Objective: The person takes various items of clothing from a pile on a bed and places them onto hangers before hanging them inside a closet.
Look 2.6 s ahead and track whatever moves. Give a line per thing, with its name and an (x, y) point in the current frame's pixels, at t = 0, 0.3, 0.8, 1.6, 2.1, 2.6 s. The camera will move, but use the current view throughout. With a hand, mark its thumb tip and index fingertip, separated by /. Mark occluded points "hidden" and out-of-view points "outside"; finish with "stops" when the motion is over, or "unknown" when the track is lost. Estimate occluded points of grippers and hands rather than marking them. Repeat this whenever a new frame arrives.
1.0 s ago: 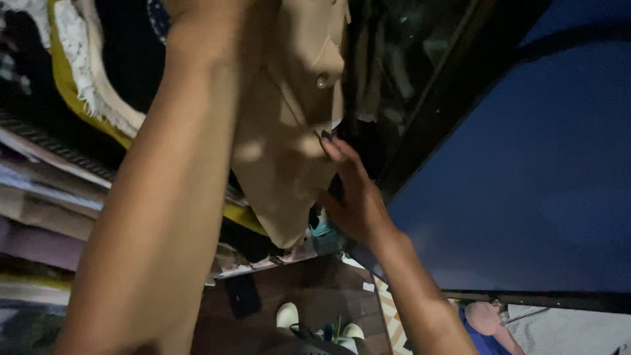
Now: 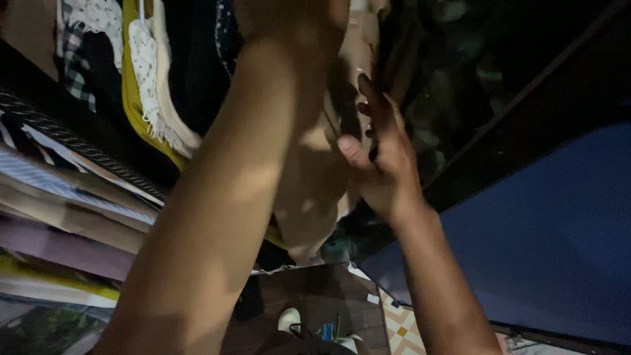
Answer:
tan buttoned shirt: (323, 148) (391, 114) (375, 111) (286, 85) (246, 122) (246, 122)
left hand: outside (366, 7)/(377, 5) outside (308, 177)/(304, 153) (339, 270)/(335, 259) outside/(343, 341)
right hand: (338, 139)/(365, 82) (399, 52)/outside (379, 49)/outside (281, 154)/(301, 81) (320, 267)/(328, 237) (339, 351)/(350, 324)

